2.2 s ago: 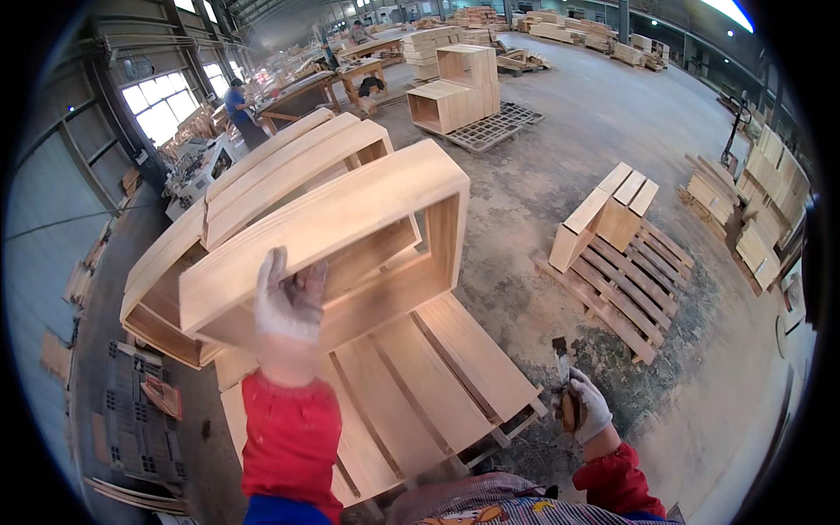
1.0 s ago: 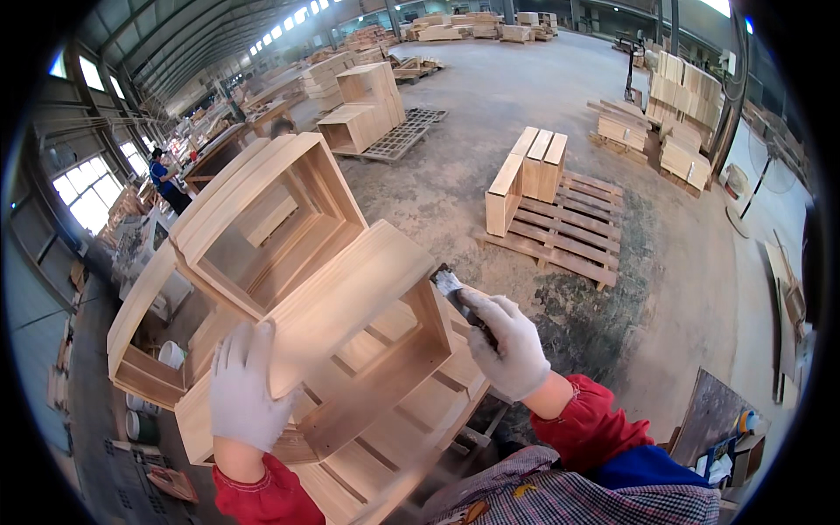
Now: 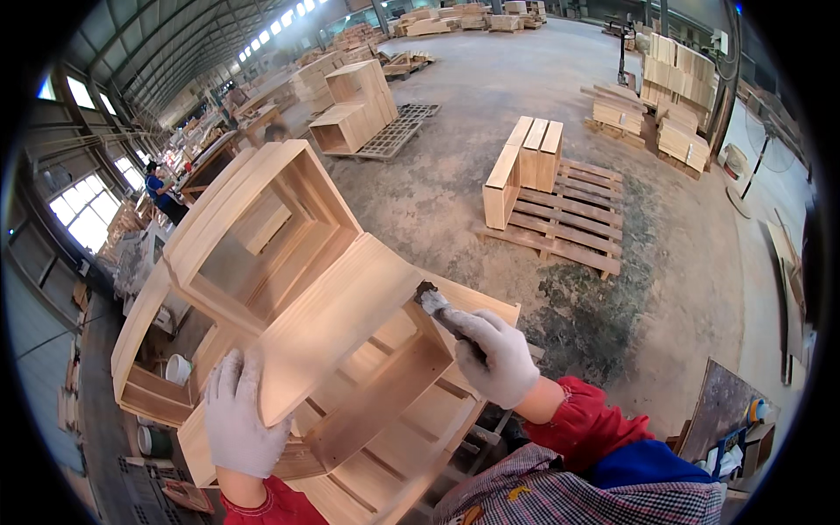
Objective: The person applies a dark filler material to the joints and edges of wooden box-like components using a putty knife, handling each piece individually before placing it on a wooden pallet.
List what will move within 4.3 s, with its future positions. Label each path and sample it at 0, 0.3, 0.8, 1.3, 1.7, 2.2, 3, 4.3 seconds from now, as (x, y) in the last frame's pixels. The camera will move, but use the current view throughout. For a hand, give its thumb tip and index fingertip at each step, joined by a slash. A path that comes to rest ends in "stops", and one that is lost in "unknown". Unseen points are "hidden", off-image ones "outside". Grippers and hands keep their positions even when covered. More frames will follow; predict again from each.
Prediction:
rectangular wooden box frame: (341, 357) (340, 359) (310, 371) (293, 373) (297, 355) (313, 337) (311, 334) (267, 427)
putty knife: (444, 312) (449, 309) (469, 302) (465, 292) (461, 330) (472, 357) (464, 359) (464, 375)
left hand: (281, 415)/(252, 357) (282, 415)/(253, 357) (292, 410)/(263, 346) (294, 404)/(264, 335) (264, 363)/(247, 311) (229, 301)/(225, 280) (229, 300)/(222, 278) (185, 441)/(172, 401)
right hand: (464, 340)/(446, 310) (476, 338)/(455, 307) (494, 329)/(470, 299) (493, 319)/(467, 289) (483, 342)/(463, 323) (485, 372)/(475, 350) (476, 370)/(466, 355) (473, 391)/(453, 363)

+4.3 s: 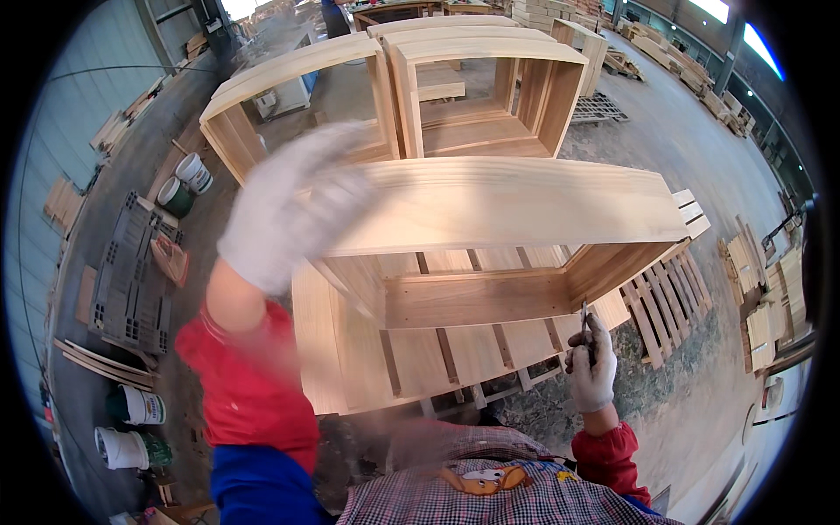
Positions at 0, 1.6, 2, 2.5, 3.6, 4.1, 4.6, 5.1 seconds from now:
rectangular wooden box frame: (486, 243) (511, 236) (511, 234) (507, 231) (512, 219) (503, 226) (509, 220) (507, 219)
putty knife: (587, 331) (406, 301) (404, 296) (399, 292) (362, 270) (374, 278) (377, 270) (362, 266)
left hand: (349, 185)/(354, 135) (359, 219)/(391, 211) (361, 217)/(392, 213) (363, 215)/(395, 213) (357, 215)/(379, 207) (350, 239)/(367, 222) (361, 235)/(381, 228) (356, 231)/(376, 234)
right hand: (582, 349)/(587, 315) (419, 341)/(408, 292) (411, 335)/(405, 290) (407, 332)/(401, 287) (369, 323)/(370, 258) (386, 331)/(379, 276) (384, 331)/(377, 276) (373, 323)/(363, 263)

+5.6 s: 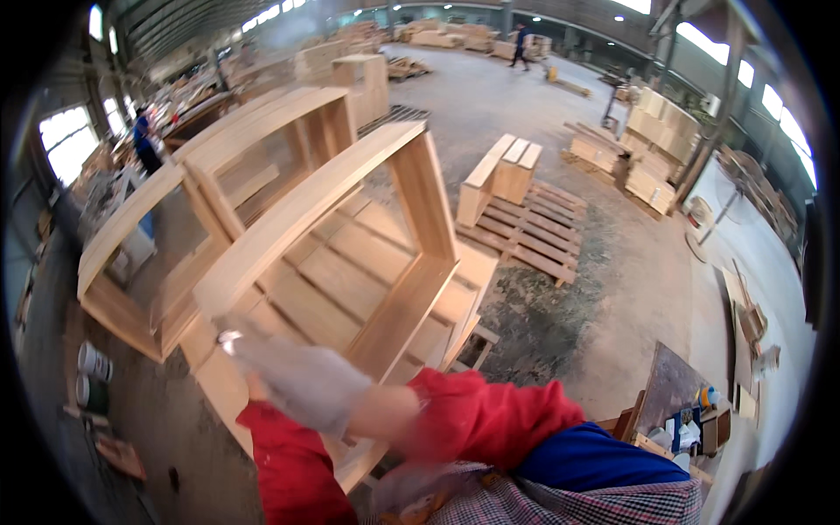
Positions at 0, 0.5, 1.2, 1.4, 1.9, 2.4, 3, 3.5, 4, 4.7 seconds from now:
rectangular wooden box frame: (341, 262) (332, 293) (327, 298) (327, 298) (329, 288) (334, 266) (323, 277) (392, 297) (396, 276) (381, 268)
putty knife: (234, 344) (389, 417) (378, 424) (377, 422) (376, 425) (402, 416) (431, 405) (506, 384) (561, 326) (437, 337)
left hand: (231, 333)/(252, 333) (211, 302)/(238, 309) (209, 301)/(235, 311) (208, 302)/(234, 311) (212, 308)/(233, 310) (213, 317)/(230, 320) (207, 357)/(224, 345) (399, 416)/(377, 385) (425, 377)/(422, 364) (434, 374)/(435, 359)
right hand: (275, 383)/(238, 339) (398, 429)/(389, 412) (384, 427)/(383, 425) (383, 426)/(382, 426) (382, 427)/(380, 426) (374, 421)/(380, 420) (439, 403)/(433, 405) (505, 380)/(498, 372) (571, 361)/(571, 322) (451, 391)/(441, 350)

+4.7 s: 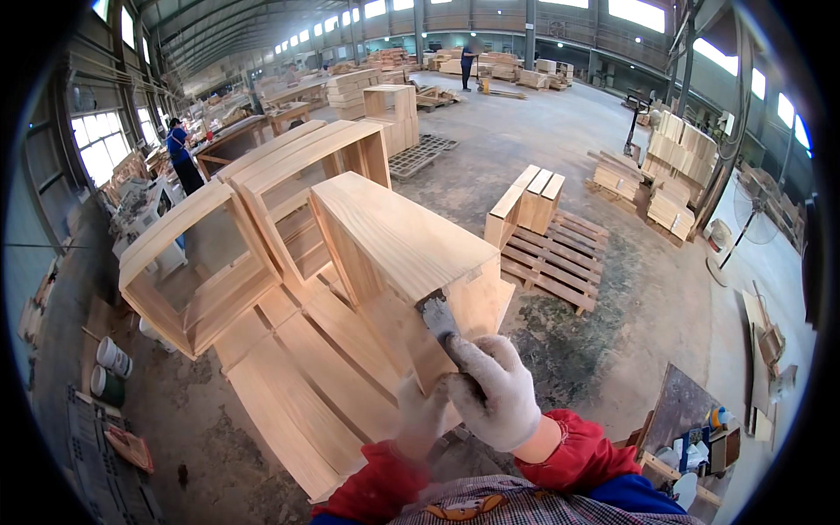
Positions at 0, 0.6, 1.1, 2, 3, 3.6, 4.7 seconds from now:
putty knife: (448, 333) (483, 292) (483, 286) (437, 324) (443, 292) (447, 270) (474, 253)
left hand: (447, 373)/(449, 363) (446, 376)/(444, 364) (445, 371)/(446, 361) (438, 367)/(440, 355) (431, 373)/(432, 357) (431, 370)/(434, 356) (426, 374)/(429, 362)
right hand: (458, 381)/(450, 343) (500, 344)/(487, 304) (540, 326)/(507, 294) (457, 367)/(445, 333) (509, 330)/(478, 306) (486, 319)/(466, 286) (497, 309)/(482, 273)

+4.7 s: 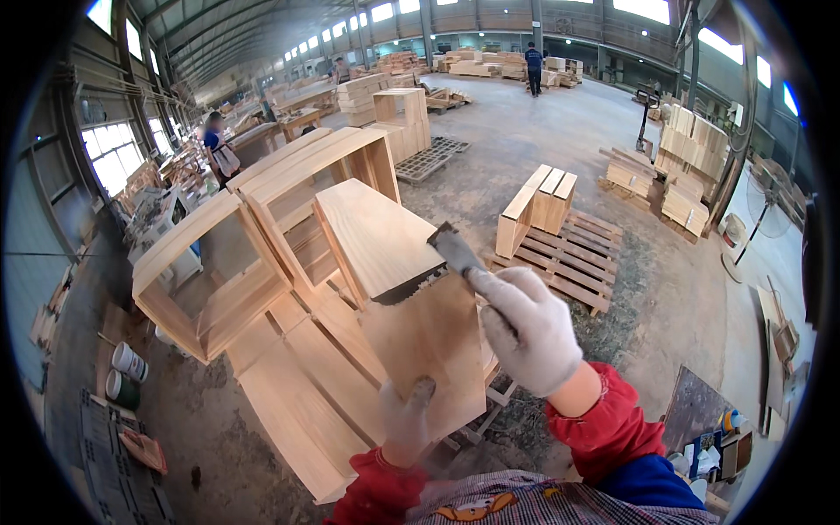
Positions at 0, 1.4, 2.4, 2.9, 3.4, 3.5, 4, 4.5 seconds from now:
putty knife: (465, 261) (439, 302) (455, 315) (514, 263) (476, 250) (480, 264) (490, 290) (468, 301)
left hand: (425, 380)/(428, 369) (419, 374)/(422, 356) (415, 379)/(422, 377) (418, 382)/(421, 371) (406, 383)/(408, 374) (405, 384)/(405, 374) (405, 388)/(399, 376) (418, 391)/(413, 371)
right hand: (490, 317)/(471, 282) (464, 352)/(449, 317) (497, 353)/(471, 326) (552, 305)/(528, 278) (504, 299)/(486, 266) (513, 311)/(491, 277) (525, 326)/(505, 294) (492, 333)/(479, 305)

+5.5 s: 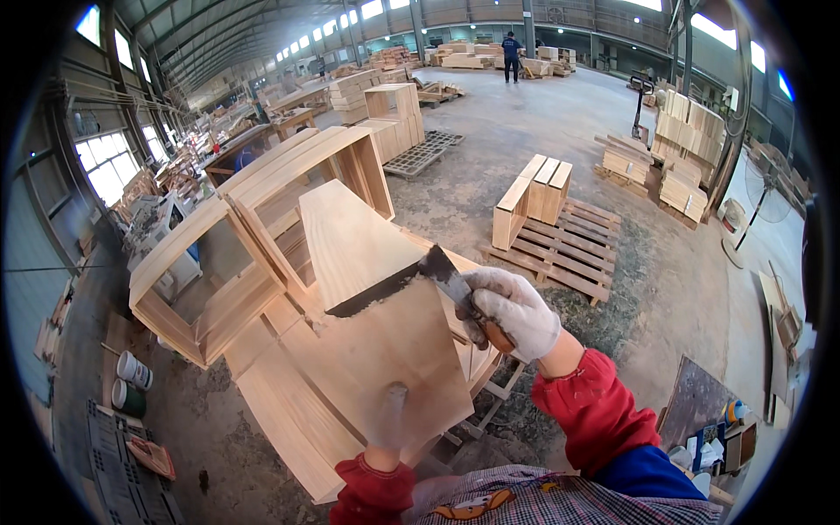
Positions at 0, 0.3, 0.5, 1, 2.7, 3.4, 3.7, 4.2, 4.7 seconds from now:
putty knife: (459, 291) (483, 253) (457, 288) (455, 288) (477, 277) (448, 298) (435, 301) (439, 287) (425, 306)
right hand: (477, 296)/(448, 285) (494, 278)/(471, 247) (496, 315)/(470, 285) (494, 324)/(467, 292) (517, 305)/(485, 281) (483, 331)/(449, 309) (474, 333)/(441, 309) (464, 293)/(451, 295) (476, 316)/(440, 294)

